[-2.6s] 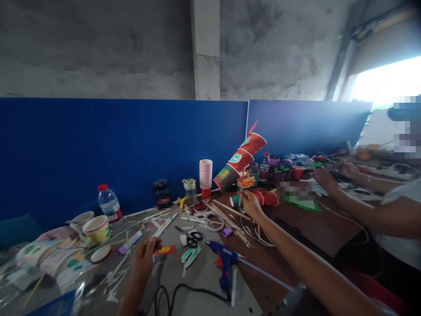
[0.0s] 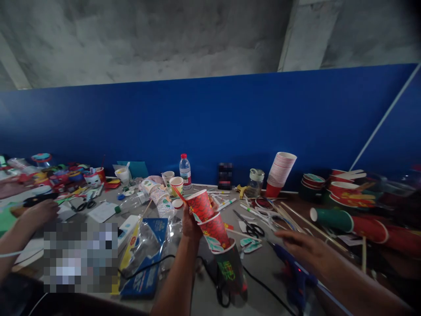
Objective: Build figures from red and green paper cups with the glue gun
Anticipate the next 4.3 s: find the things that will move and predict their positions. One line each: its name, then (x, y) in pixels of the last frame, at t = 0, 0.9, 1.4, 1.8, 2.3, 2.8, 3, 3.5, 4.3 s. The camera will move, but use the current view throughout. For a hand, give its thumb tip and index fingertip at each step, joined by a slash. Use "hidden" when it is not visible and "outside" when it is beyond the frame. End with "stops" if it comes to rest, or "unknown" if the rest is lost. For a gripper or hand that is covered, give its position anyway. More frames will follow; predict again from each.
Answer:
red and green paper cup figure: (216, 237) (214, 225) (214, 226) (219, 232) (225, 240) (226, 240) (227, 242) (229, 246) (228, 246)
blue glue gun: (296, 270) (296, 270) (297, 266) (339, 271) (286, 240) (233, 209) (233, 210) (230, 214) (231, 217)
left hand: (189, 200)/(204, 196) (178, 200)/(196, 190) (181, 201)/(199, 192) (186, 202)/(203, 194) (197, 203)/(217, 202) (199, 206)/(216, 202) (200, 207)/(217, 201) (203, 205)/(217, 207) (203, 206)/(214, 207)
right hand: (284, 245)/(274, 238) (296, 275)/(307, 271) (294, 269)/(314, 256) (325, 284)/(322, 276) unknown

